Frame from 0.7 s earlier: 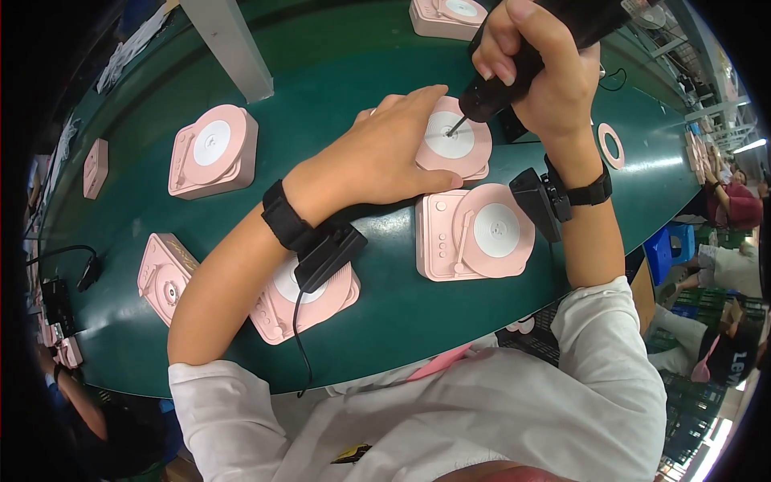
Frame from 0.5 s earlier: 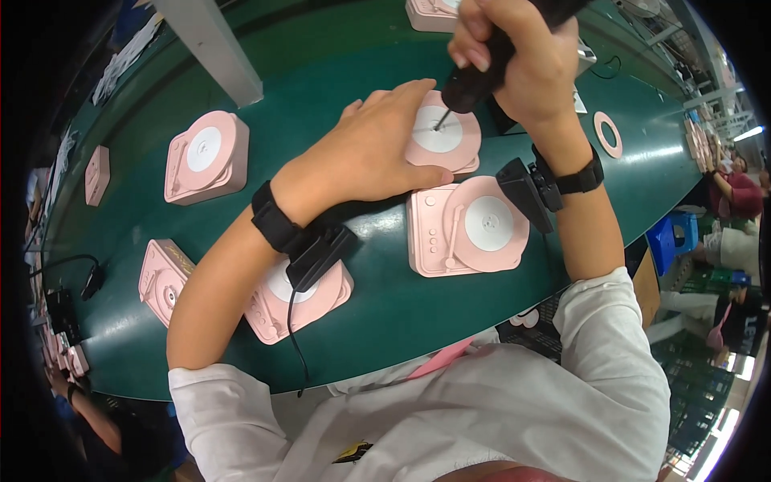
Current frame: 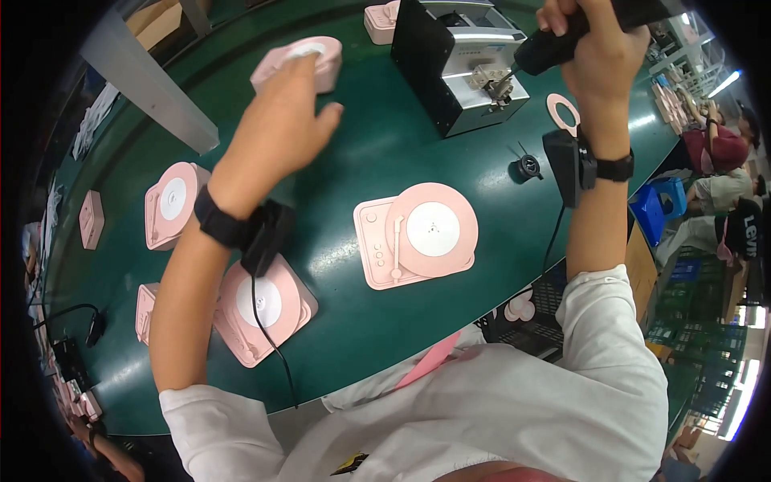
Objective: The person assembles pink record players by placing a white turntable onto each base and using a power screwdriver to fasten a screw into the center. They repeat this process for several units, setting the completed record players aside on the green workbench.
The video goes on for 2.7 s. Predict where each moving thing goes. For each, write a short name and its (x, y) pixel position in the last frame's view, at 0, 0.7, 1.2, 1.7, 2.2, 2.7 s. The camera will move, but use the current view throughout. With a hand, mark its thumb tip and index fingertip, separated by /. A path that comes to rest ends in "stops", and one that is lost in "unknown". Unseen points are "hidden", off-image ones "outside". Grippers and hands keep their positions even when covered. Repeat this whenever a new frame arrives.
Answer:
black power screwdriver: (581, 33) (585, 83) (508, 99) (501, 109) (509, 115) (632, 51)
pink record player with white turntable: (296, 65) (305, 44) stops
pink record player with white turntable: (416, 236) (412, 186) (414, 187) (417, 190) (423, 195) (290, 76)
left hand: (347, 117)/(323, 61) (417, 229)/(415, 142) (423, 227)/(419, 128) (426, 230)/(422, 128) (431, 238)/(430, 136) (282, 214)/(247, 145)
right hand: outside (583, 2)/(582, 31) (469, 28)/(490, 54) (453, 35)/(480, 74) (464, 42)/(491, 85) outside/(635, 10)

